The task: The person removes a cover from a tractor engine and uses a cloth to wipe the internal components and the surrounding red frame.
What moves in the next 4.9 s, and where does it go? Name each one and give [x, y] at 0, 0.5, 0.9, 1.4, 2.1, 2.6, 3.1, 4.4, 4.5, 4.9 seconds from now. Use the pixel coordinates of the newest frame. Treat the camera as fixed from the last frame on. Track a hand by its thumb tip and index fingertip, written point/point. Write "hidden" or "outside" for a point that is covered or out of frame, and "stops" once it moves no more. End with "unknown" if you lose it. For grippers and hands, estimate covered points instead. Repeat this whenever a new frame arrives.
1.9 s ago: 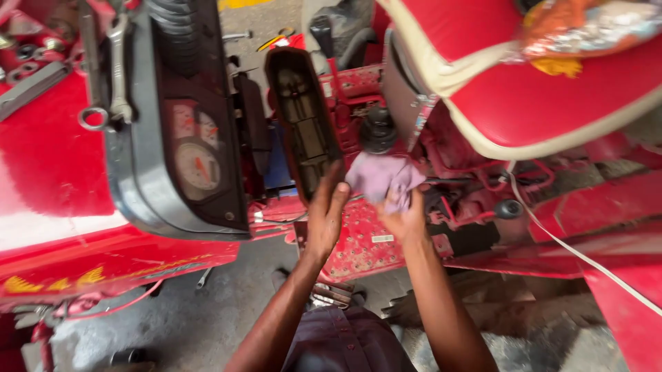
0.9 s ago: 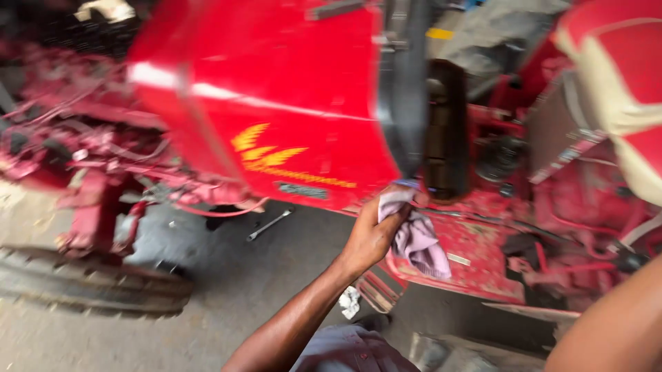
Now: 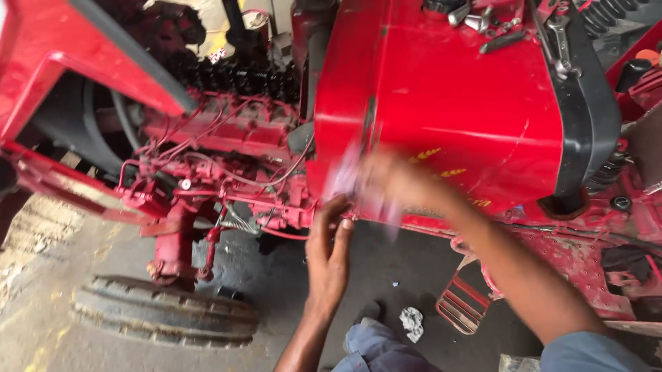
pale purple cloth: [360, 184] [269, 210] [262, 225] [232, 211] [234, 198] [253, 203] [215, 195] [247, 168] [232, 173] [254, 156]
left hand: [348, 224]/[348, 203] [269, 210]/[267, 197] [234, 218]/[250, 224] [206, 184]/[222, 190] [222, 172]/[235, 171] [234, 209]/[222, 214] [211, 165]/[221, 176] [180, 114]/[189, 118] [220, 128]/[228, 132] [223, 126]/[228, 131]
right hand: [370, 163]/[365, 157] [325, 263]/[306, 245] [279, 232]/[276, 224] [256, 207]/[259, 184] [246, 199]/[246, 191] [280, 182]/[279, 188] [249, 238]/[241, 214] [261, 174]/[270, 175] [243, 153]/[236, 143] [271, 159]/[277, 162]

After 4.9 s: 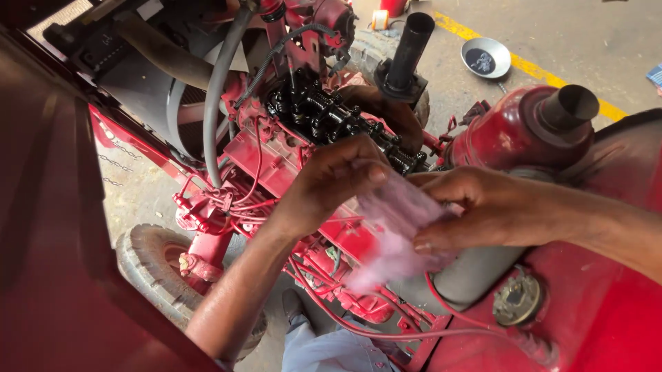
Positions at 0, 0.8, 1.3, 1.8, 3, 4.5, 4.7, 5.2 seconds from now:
pale purple cloth: [398, 227] [409, 182] [390, 185] [392, 173] [328, 155] [397, 205] [410, 208] [430, 231]
left hand: [380, 177]/[380, 179] [385, 184]/[380, 147] [384, 184]/[398, 174] [370, 159]/[365, 148] [322, 167]/[335, 151] [303, 163]/[316, 155] stops
right hand: [421, 245]/[414, 235] [419, 157]/[409, 147] [394, 208]/[382, 155] [387, 154]/[376, 139] [299, 138]/[293, 134] [364, 189]/[346, 176] [379, 191]/[360, 185] [404, 213]/[382, 206]

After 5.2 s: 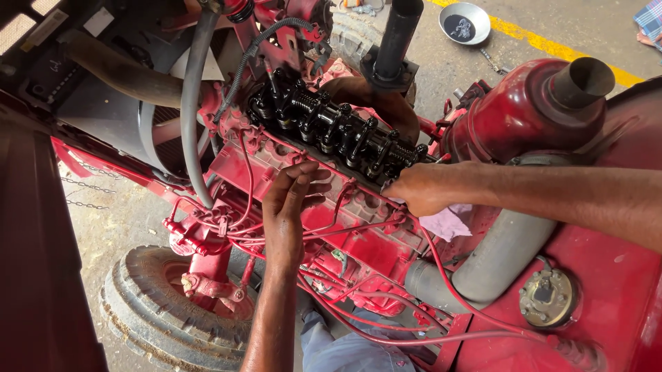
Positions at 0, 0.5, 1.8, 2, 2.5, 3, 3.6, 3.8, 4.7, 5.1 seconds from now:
pale purple cloth: [445, 221] [457, 224] [430, 172] [404, 165] [349, 199] [264, 208] [290, 146] [289, 142] [286, 159] [280, 147]
left hand: [300, 176]/[314, 165] [303, 178]/[316, 169] [369, 192]/[378, 152] [352, 176]/[355, 163] [341, 149]/[348, 140] [228, 201]/[239, 181] [334, 174]/[331, 176] [330, 172]/[335, 173] [300, 150]/[289, 149] [282, 154]/[273, 140]
right hand: [414, 206]/[389, 201] [424, 208]/[395, 201] [419, 142]/[395, 148] [411, 134]/[395, 142] [362, 173]/[352, 166] [348, 127]/[346, 131] [336, 114]/[336, 120] [338, 119]/[338, 126] [339, 134]/[344, 141] [343, 144]/[344, 146]

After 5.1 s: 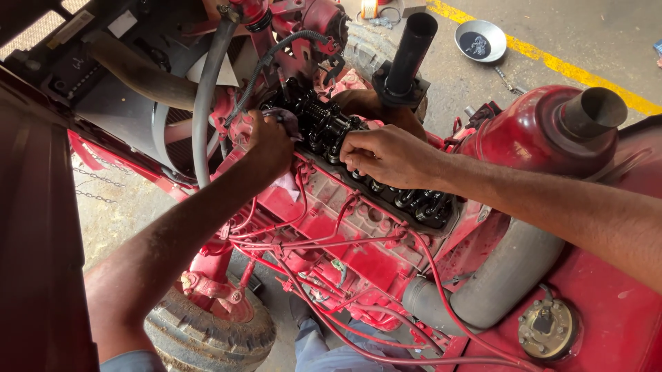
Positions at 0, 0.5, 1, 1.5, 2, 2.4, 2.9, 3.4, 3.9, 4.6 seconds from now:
pale purple cloth: [286, 155] [285, 152] [285, 145] [284, 129] [276, 161] [159, 134] [248, 157] [219, 140] [229, 140] [234, 148]
left hand: [286, 161]/[280, 148] [298, 156]/[297, 156] [337, 165]/[331, 162] [257, 88]/[273, 90] [256, 117]/[280, 107] [119, 92]/[151, 109] [288, 138]/[279, 148] [275, 132]/[267, 134] [293, 152]/[282, 146] [296, 151]/[292, 148]
right hand: [346, 160]/[347, 162] [347, 161]/[346, 162] [347, 157]/[346, 160] [354, 149]/[350, 150] [303, 109]/[314, 113] [277, 97]/[273, 100] [308, 111]/[306, 119] [320, 132]/[318, 136] [309, 141]/[310, 144] [315, 152]/[313, 150]

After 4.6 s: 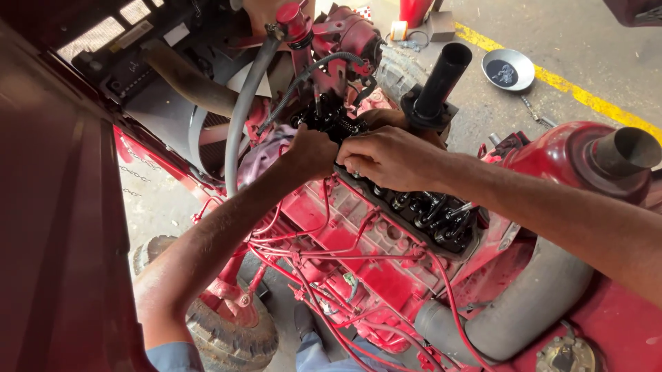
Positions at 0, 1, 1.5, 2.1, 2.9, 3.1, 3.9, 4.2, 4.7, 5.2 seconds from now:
pale purple cloth: [265, 155] [287, 134] [281, 142] [285, 139] [288, 139] [289, 139] [322, 134] [330, 139] [344, 115] [299, 116]
left hand: [324, 164]/[319, 160] [283, 110]/[292, 113] [300, 83]/[297, 91] [312, 90]/[308, 87] [298, 136]/[294, 120] [286, 120]/[290, 112] [280, 85]/[299, 57] [292, 102]/[300, 89] [323, 154]/[324, 117] [281, 110]/[295, 100]
right hand: [347, 164]/[345, 163] [342, 156]/[340, 157] [341, 163]/[339, 162] [338, 170]/[337, 170] [349, 179]/[347, 177] [351, 178]/[348, 176] [344, 126]/[338, 124] [353, 97]/[344, 85] [362, 80]/[356, 57] [312, 168]/[281, 160]

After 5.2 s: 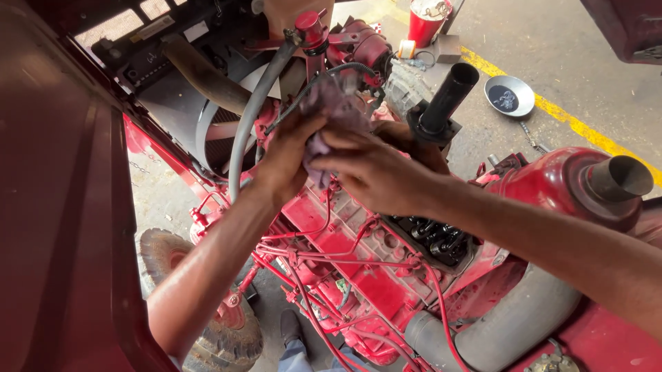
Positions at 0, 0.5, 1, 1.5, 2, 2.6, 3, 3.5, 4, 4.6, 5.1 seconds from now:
pale purple cloth: [333, 119] [256, 123] hidden hidden hidden [295, 118] [285, 108] [286, 154] [336, 149] [352, 148] [405, 150]
left hand: [314, 111]/[327, 103] [293, 129]/[298, 124] [281, 138]/[282, 137] [283, 138]/[279, 137] [296, 142]/[295, 136] [302, 103]/[310, 98] [281, 91]/[291, 84] [307, 131]/[308, 133] [334, 128]/[341, 131] [328, 133]/[338, 114] [379, 181]/[376, 160]
right hand: [340, 170]/[313, 159] [343, 163]/[335, 161] [347, 170]/[338, 168] [351, 179]/[341, 174] [351, 178]/[342, 175] [358, 170]/[351, 168] [368, 152]/[359, 153] [363, 162]/[357, 162] [383, 137]/[363, 135] [383, 140]/[371, 139] [427, 115]/[415, 112]

